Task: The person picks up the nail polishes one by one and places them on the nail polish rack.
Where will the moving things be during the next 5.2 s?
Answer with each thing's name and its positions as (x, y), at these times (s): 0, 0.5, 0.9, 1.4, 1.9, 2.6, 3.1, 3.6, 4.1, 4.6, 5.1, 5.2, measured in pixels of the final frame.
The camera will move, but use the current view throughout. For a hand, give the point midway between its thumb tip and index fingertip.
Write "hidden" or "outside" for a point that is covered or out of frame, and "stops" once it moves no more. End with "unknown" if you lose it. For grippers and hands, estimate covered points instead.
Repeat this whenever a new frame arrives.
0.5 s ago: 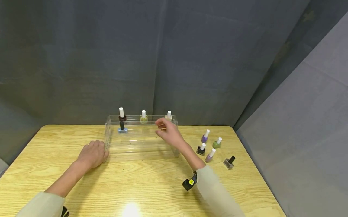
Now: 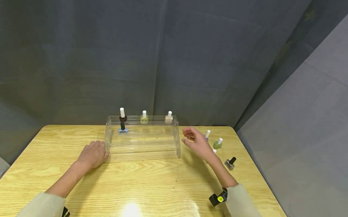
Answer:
pale mauve nail polish with white cap: (214, 152) (214, 152) (214, 152) (212, 156) (212, 157) (211, 157) (206, 147) (195, 138) (179, 132) (158, 126) (148, 123) (147, 123)
right hand: (187, 134) (212, 145) (215, 150) (212, 152) (213, 155) (212, 155) (207, 146) (196, 136) (182, 130) (162, 124) (153, 122) (152, 122)

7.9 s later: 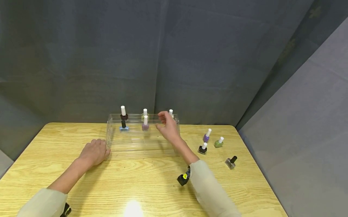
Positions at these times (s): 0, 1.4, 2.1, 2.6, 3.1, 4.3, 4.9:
black nail polish with white cap: (203, 148) (203, 148) (202, 148) (201, 147) (195, 140) (172, 125) (170, 124)
right hand: (163, 120) (206, 139) (206, 145) (205, 145) (200, 137) (177, 122) (175, 123)

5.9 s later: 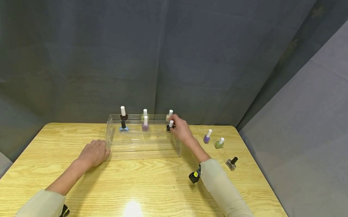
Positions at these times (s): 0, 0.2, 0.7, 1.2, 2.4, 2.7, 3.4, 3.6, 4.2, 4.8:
bright purple nail polish with white cap: (207, 137) (207, 137) (207, 137) (207, 137) (207, 137) (208, 136) (206, 134) (205, 132) (194, 127) (176, 122)
right hand: (175, 123) (176, 123) (187, 121) (208, 125) (215, 130) (212, 132) (211, 132) (209, 130) (198, 124) (181, 119)

